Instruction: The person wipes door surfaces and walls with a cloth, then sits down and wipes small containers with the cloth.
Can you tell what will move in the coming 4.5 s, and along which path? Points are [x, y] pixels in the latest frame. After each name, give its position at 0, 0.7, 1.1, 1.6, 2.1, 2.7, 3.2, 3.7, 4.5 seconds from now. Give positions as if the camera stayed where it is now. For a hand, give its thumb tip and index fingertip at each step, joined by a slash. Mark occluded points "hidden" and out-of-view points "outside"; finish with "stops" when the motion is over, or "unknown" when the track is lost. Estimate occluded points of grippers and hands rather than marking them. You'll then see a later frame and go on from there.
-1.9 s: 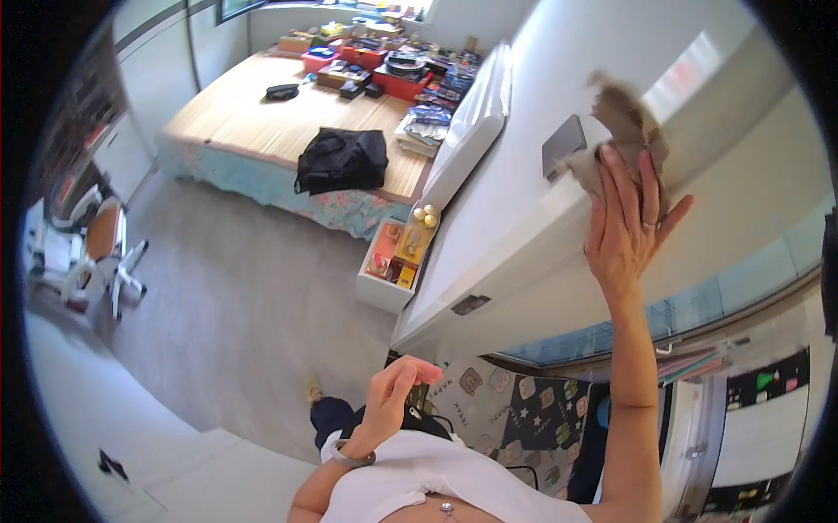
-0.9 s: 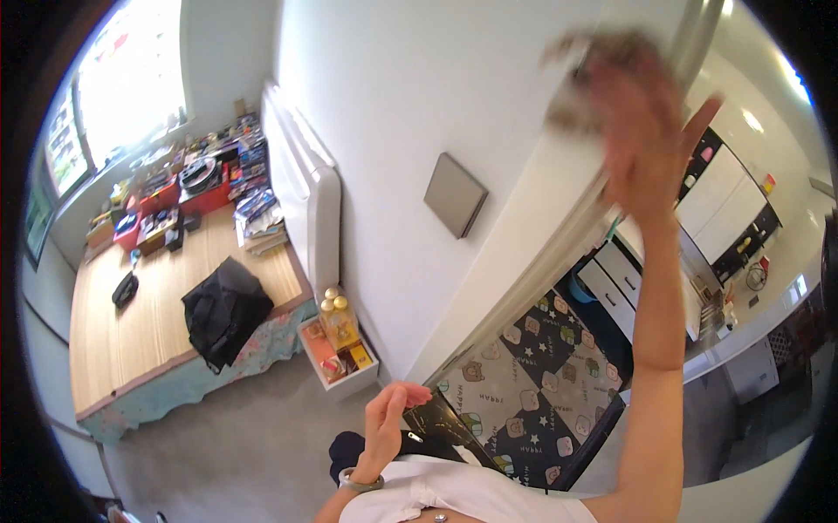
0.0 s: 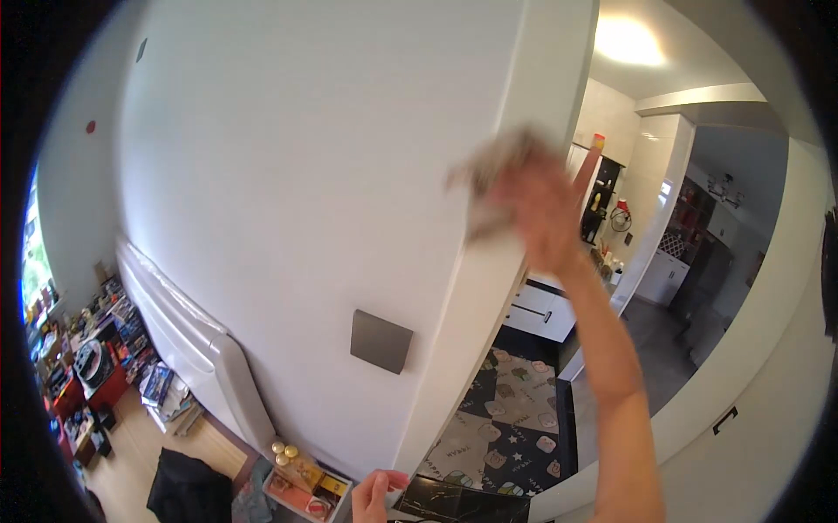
beige cleaning cloth: [504, 177] [520, 108] [430, 404] [425, 452] [369, 485] [385, 318] [408, 344] [387, 372] [393, 386]
left hand: [380, 473]/[404, 480] [383, 474]/[403, 482] [364, 487]/[387, 497] [336, 502]/[357, 509] [382, 502]/[378, 475] [356, 338]/[370, 308] [385, 360]/[405, 327] [375, 392]/[401, 367] [382, 411]/[400, 367]
right hand: [520, 215]/[486, 186] [542, 119]/[522, 83] [440, 417]/[430, 407] [440, 468]/[432, 459] [399, 479]/[381, 476] [396, 383]/[375, 364] [398, 392]/[378, 371] [395, 408]/[385, 375] [393, 436]/[379, 400]

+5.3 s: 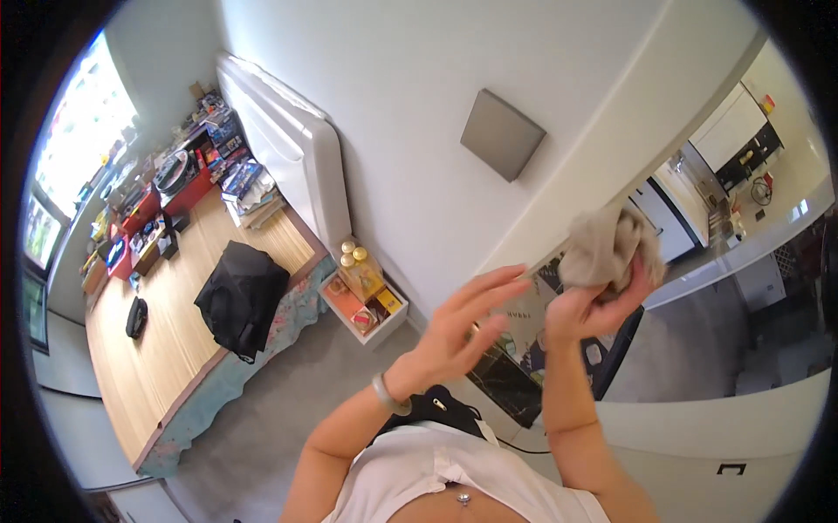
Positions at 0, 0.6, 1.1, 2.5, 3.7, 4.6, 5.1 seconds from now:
beige cleaning cloth: [608, 250] [514, 276] [457, 319] [464, 324] [532, 190] [486, 159] [477, 198]
left hand: [505, 316]/[524, 281] [397, 431]/[399, 424] [409, 455]/[410, 454] [412, 427]/[416, 427] [478, 173]/[478, 155] [450, 183]/[474, 159] [450, 195]/[462, 166]
right hand: [601, 263]/[627, 247] [520, 289]/[518, 279] [467, 338]/[463, 324] [489, 330]/[480, 327] [555, 202]/[561, 155] [484, 187]/[475, 159] [486, 226]/[472, 196]

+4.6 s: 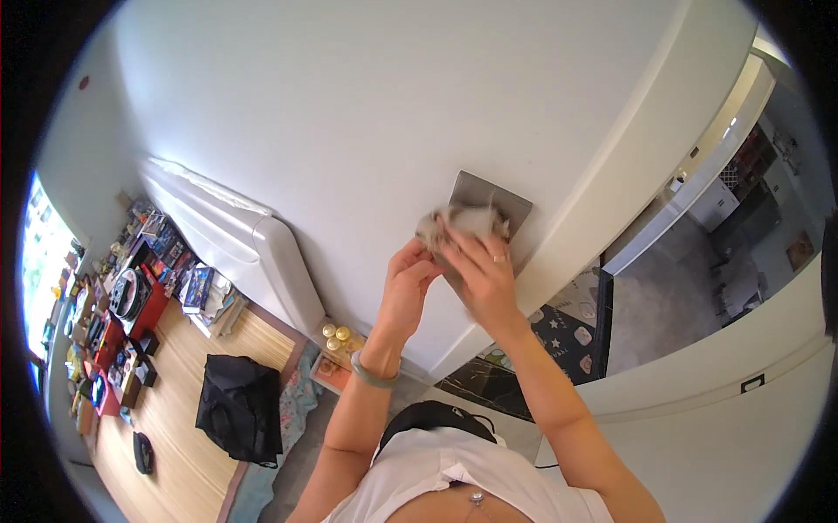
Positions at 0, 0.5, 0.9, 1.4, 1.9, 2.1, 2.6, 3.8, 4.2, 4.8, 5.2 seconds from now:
beige cleaning cloth: [463, 233] [467, 274] [430, 250] [475, 193] [474, 202] [492, 239] [454, 185] [618, 124] [576, 232] [508, 317] [495, 333]
left hand: [436, 267]/[450, 233] [443, 280]/[441, 246] [425, 256]/[412, 232] [482, 215]/[502, 191] [479, 211]/[497, 185] [476, 248]/[497, 235] [463, 213]/[482, 190] [488, 288]/[495, 275] [461, 299]/[470, 290] [434, 292]/[439, 284] [484, 345]/[489, 312]
right hand: [469, 259]/[455, 238] [480, 294]/[464, 274] [483, 286]/[468, 246] [506, 286]/[478, 246] [497, 279]/[479, 259] [496, 281]/[486, 269] [484, 294]/[466, 251] [605, 144]/[632, 96] [548, 234]/[594, 189] [489, 312]/[530, 293] [469, 359]/[476, 323]

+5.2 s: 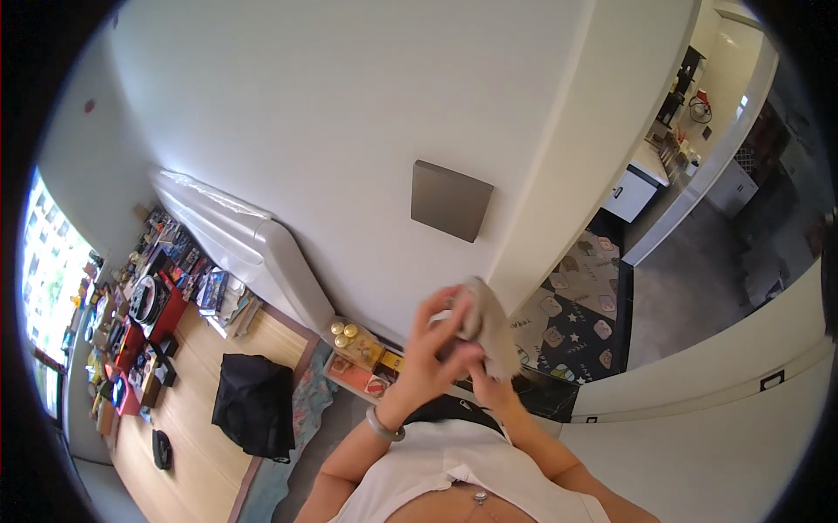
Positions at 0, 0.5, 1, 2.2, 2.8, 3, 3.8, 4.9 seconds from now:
beige cleaning cloth: [484, 327] [458, 192] [471, 234] [430, 305] [405, 379] [385, 370] [347, 387] [470, 254]
black fabric bag: [254, 405] [254, 405] [254, 405] [254, 405] [254, 405] [254, 405] [225, 378] hidden
left hand: [471, 340]/[473, 305] [448, 197]/[452, 171] [459, 248]/[476, 228] [442, 273]/[429, 271] [386, 346]/[385, 370] [369, 355]/[370, 363] [244, 403]/[251, 396] [321, 341]/[326, 335]
right hand: [460, 354]/[468, 317] [462, 276]/[446, 249] [460, 291]/[454, 264] [452, 299]/[429, 264] [406, 348]/[399, 352] [390, 357]/[387, 344] [368, 378]/[365, 375] [471, 245]/[493, 228]

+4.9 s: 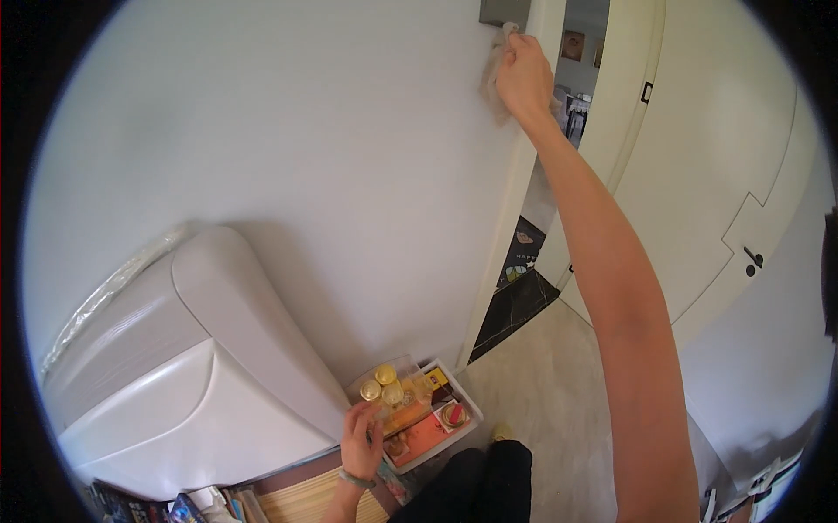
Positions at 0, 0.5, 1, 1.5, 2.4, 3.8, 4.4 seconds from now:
beige cleaning cloth: [498, 76] [524, 68] [508, 245] [462, 443] outside outside outside
small gold-lidded jar: [371, 391] [371, 391] [371, 391] [374, 402] outside outside outside
left hand: [378, 423]/[376, 408] [373, 423]/[371, 406] [381, 411]/[362, 378] [386, 415]/[366, 392] outside/[432, 511] outside/[447, 509] outside/[449, 512]
right hand: [511, 50]/[510, 37] [520, 23]/[513, 12] [518, 207]/[519, 213] [469, 410]/[469, 411] [455, 508]/[446, 502] [479, 510]/[469, 503] [470, 502]/[461, 496]

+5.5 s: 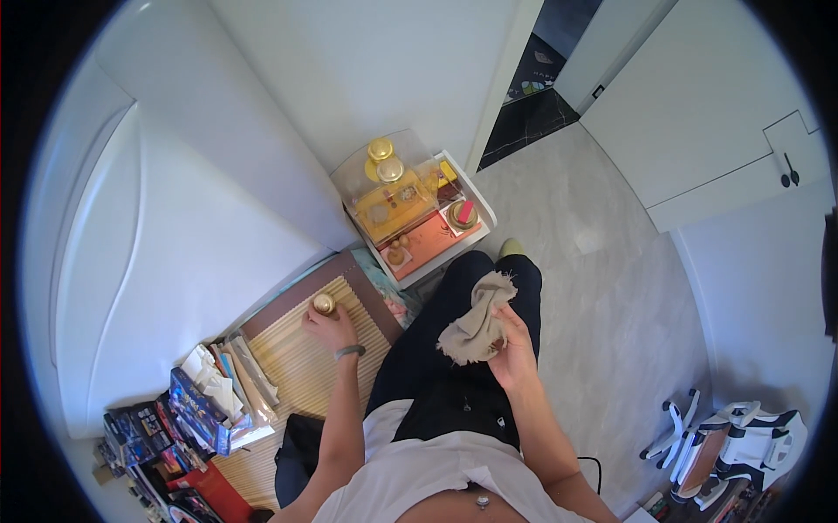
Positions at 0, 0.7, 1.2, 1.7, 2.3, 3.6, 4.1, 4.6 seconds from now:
beige cleaning cloth: [477, 322] [475, 318] [467, 328] [442, 369] [452, 375] [505, 335] [465, 365] [457, 363]
small gold-lidded jar: [389, 170] [392, 170] [461, 307] [465, 346] [455, 350] [470, 371] [444, 365] hidden
left hand: [342, 301]/[314, 297] [412, 176]/[375, 169] [462, 326]/[450, 293] [460, 365]/[454, 331] [455, 366]/[443, 327] [463, 377]/[458, 342] [458, 378]/[455, 333] [424, 359]/[454, 337]
right hand: [494, 307]/[484, 295] [500, 302]/[485, 294] [473, 334]/[478, 311] [455, 374]/[452, 357] [464, 372]/[464, 365] [489, 337]/[497, 334] [471, 371]/[476, 353] [456, 372]/[465, 358]

